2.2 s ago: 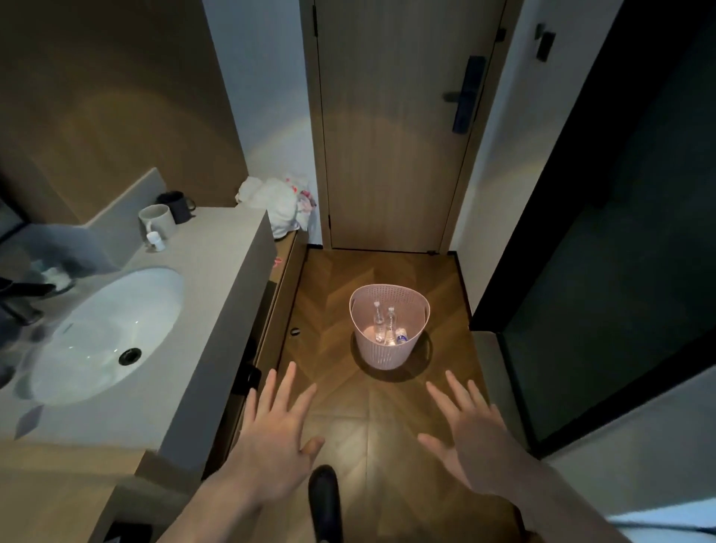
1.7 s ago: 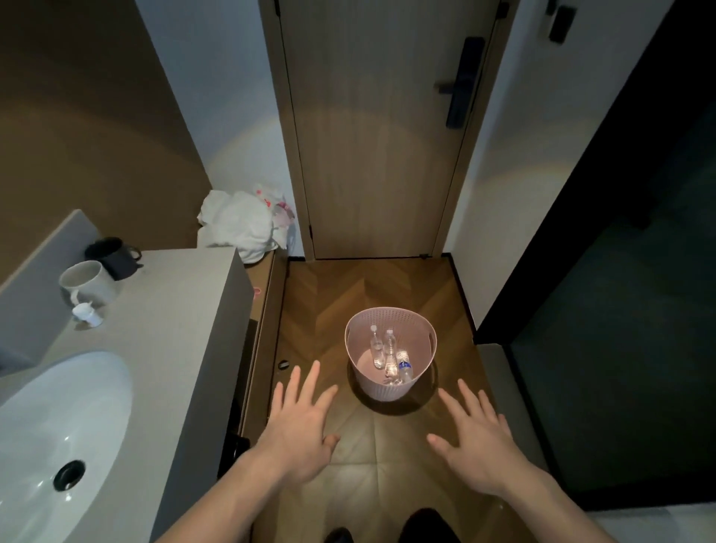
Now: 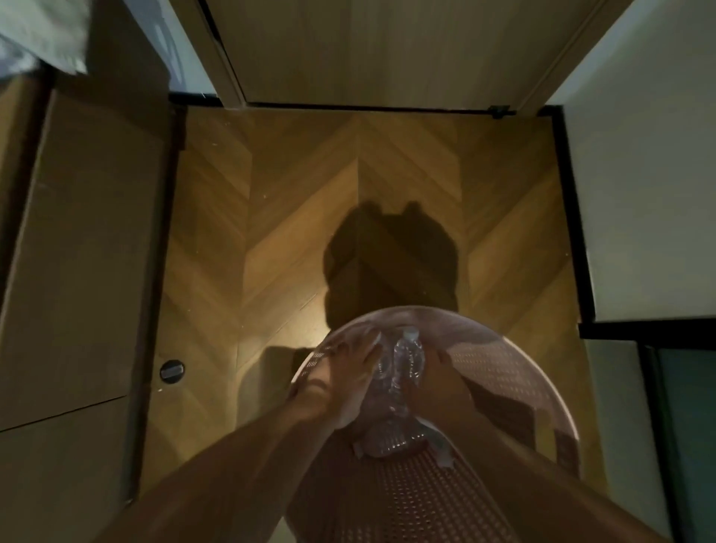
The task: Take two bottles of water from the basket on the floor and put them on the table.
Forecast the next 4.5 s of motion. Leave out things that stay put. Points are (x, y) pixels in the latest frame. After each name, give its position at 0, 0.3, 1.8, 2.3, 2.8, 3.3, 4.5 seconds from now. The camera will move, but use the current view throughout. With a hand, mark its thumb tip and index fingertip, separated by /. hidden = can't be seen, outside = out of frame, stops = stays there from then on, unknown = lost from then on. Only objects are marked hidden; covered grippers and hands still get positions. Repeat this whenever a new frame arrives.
left hand: (366, 366)/(378, 334) (364, 361)/(375, 350) unknown
right hand: (410, 370)/(415, 354) (389, 338)/(418, 326) unknown

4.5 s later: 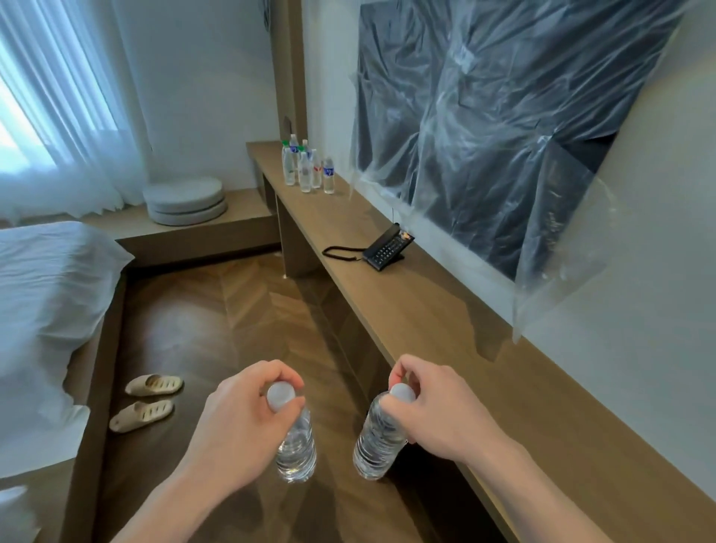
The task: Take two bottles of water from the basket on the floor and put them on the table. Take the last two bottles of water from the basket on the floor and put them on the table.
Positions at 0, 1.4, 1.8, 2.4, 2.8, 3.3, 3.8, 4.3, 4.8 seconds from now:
clear water bottle with white cap: (293, 439) (248, 188) (238, 165) (270, 156) (284, 152) (294, 157) (298, 158) hidden hidden
clear water bottle with white cap: (381, 437) (287, 182) (276, 163) (295, 152) (304, 147) (305, 146) (304, 150) (298, 140) hidden
left hand: (303, 402)/(298, 390) (253, 177)/(250, 169) (244, 158)/(243, 153) (274, 152)/(274, 147) (288, 147)/(290, 144) (299, 156)/(301, 155) (300, 157)/(306, 157) (298, 144)/(306, 139) (290, 175)/(307, 170)
right hand: (385, 401)/(398, 398) (293, 182)/(299, 185) (287, 167)/(292, 169) (300, 158)/(305, 160) (311, 153)/(314, 154) (313, 155)/(314, 155) (309, 157)/(313, 160) (306, 156)/(319, 154) (274, 187)/(292, 194)

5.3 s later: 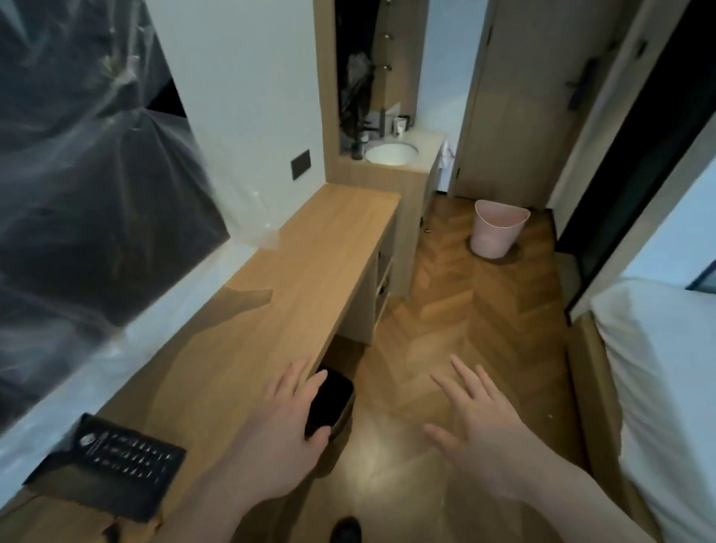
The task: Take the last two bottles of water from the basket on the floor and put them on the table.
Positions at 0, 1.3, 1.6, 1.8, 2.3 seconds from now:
left hand: (334, 415)/(325, 354) (484, 201)/(480, 182) (489, 188)/(485, 172) (494, 177)/(492, 165) (522, 156)/(521, 147)
right hand: (421, 420)/(429, 364) (533, 206)/(538, 193) (534, 188)/(538, 177) (539, 177)/(546, 170) (552, 166)/(558, 163)

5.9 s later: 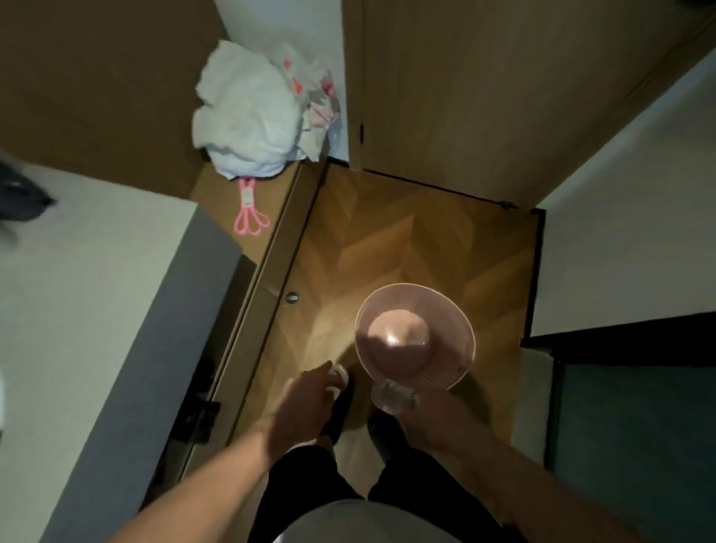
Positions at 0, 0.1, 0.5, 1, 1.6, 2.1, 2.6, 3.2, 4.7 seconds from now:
water bottle with blue label: (337, 378) (324, 402) outside outside hidden hidden hidden hidden hidden
clear ribbed water bottle: hidden (381, 420) outside outside hidden hidden hidden hidden hidden
left hand: (336, 384)/(342, 380) (315, 415)/(332, 405) outside outside unknown

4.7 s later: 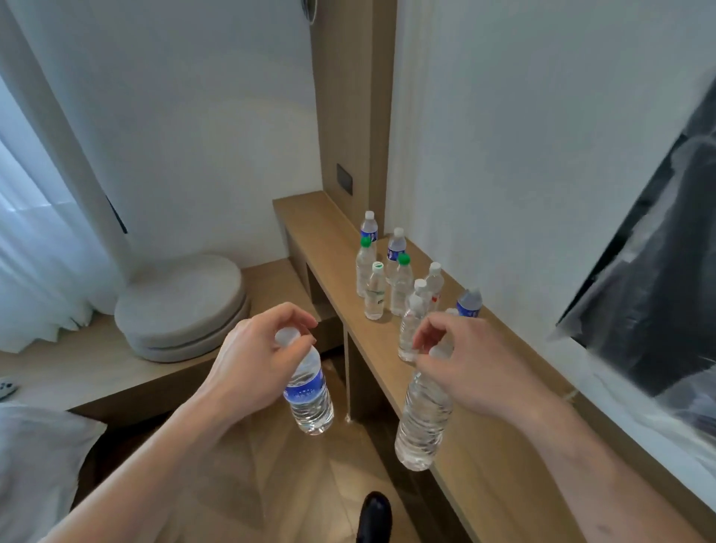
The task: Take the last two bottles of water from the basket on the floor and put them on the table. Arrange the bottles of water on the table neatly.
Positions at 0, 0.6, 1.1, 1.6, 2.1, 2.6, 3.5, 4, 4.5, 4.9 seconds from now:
water bottle with blue label: (304, 386) (306, 239) (347, 196) (354, 234) (354, 259) stops
clear ribbed water bottle: (426, 412) (390, 222) (408, 186) (415, 228) (416, 259) stops
water bottle with blue label: (369, 230) (369, 230) (369, 230) (369, 230) (369, 230) (369, 230) (369, 230) (395, 212) (402, 219) (406, 221)
water bottle with blue label: (396, 249) (396, 249) (396, 249) (396, 249) (396, 249) (396, 249) (390, 245) (393, 243) (413, 223) (413, 221)
left hand: (313, 332)/(316, 326) (317, 184)/(319, 178) (352, 152)/(357, 148) (363, 197)/(367, 197) (359, 228)/(361, 225) (355, 227)/(364, 227) (378, 214)/(378, 213) (403, 196)/(398, 192) (401, 202)/(413, 201) (403, 204)/(418, 204)
right hand: (415, 353)/(414, 350) (399, 191)/(397, 187) (420, 164)/(416, 160) (424, 210)/(420, 207) (422, 246)/(417, 243) (419, 238)/(429, 242) (393, 230)/(400, 230) (398, 227)/(402, 228) (418, 209)/(423, 211) (420, 209)/(424, 210)

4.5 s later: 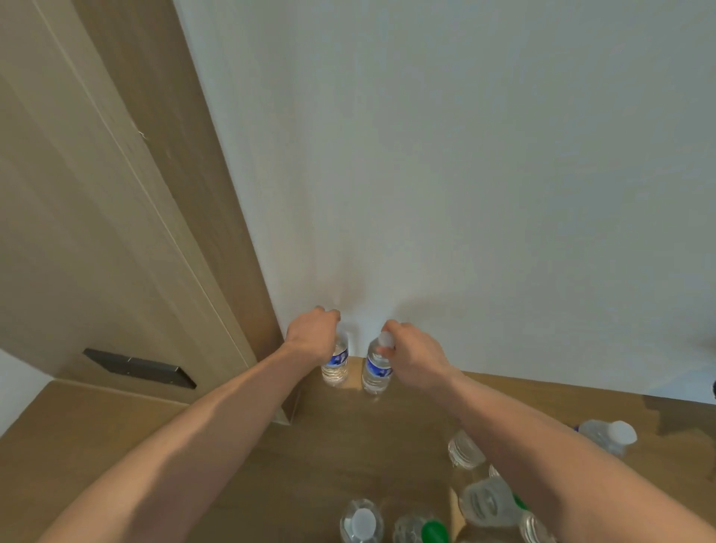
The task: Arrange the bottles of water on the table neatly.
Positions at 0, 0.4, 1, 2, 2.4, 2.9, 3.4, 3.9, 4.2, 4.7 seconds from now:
water bottle with blue label: (361, 523) (361, 523) (361, 523) (363, 528) (364, 529) (393, 425) (409, 359) (397, 354) (399, 355) (409, 357)
water bottle with blue label: (378, 364) (359, 351) (373, 357) stops
water bottle with blue label: (602, 438) (602, 438) (602, 438) (602, 438) (602, 438) (594, 450) (568, 414) (456, 362) (428, 358) (435, 358)
left hand: (322, 340)/(334, 321) (321, 336)/(341, 317) (319, 355)/(340, 307) (369, 522)/(384, 504) (369, 528)/(384, 505) (393, 413)/(404, 390) (403, 339)/(419, 327) (379, 336)/(404, 326) (382, 335)/(406, 325) (406, 363)/(416, 342)
right hand: (382, 344)/(387, 337) (366, 331)/(367, 324) (383, 365)/(379, 329) outside/(439, 510) outside/(512, 527) (619, 443)/(633, 415) (575, 388)/(565, 381) (471, 345)/(458, 343) (438, 343)/(426, 338) (472, 357)/(459, 332)

